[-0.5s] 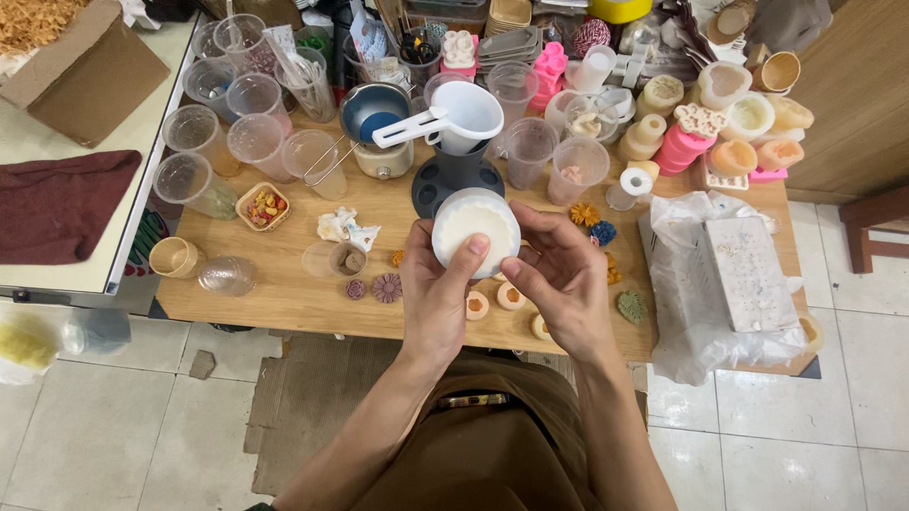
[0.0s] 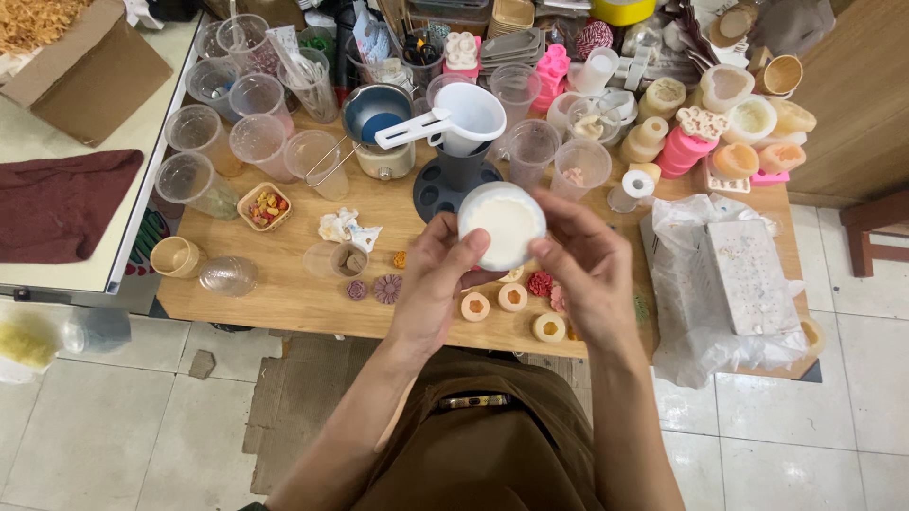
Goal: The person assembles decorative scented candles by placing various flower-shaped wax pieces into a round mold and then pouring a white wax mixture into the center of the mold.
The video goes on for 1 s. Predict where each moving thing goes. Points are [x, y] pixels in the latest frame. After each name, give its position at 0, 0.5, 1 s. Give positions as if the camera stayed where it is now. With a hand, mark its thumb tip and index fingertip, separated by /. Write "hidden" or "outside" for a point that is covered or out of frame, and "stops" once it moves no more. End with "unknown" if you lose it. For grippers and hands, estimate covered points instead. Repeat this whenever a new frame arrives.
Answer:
left hand: [476, 231]/[481, 225] [483, 250]/[493, 227] [489, 262]/[489, 228]

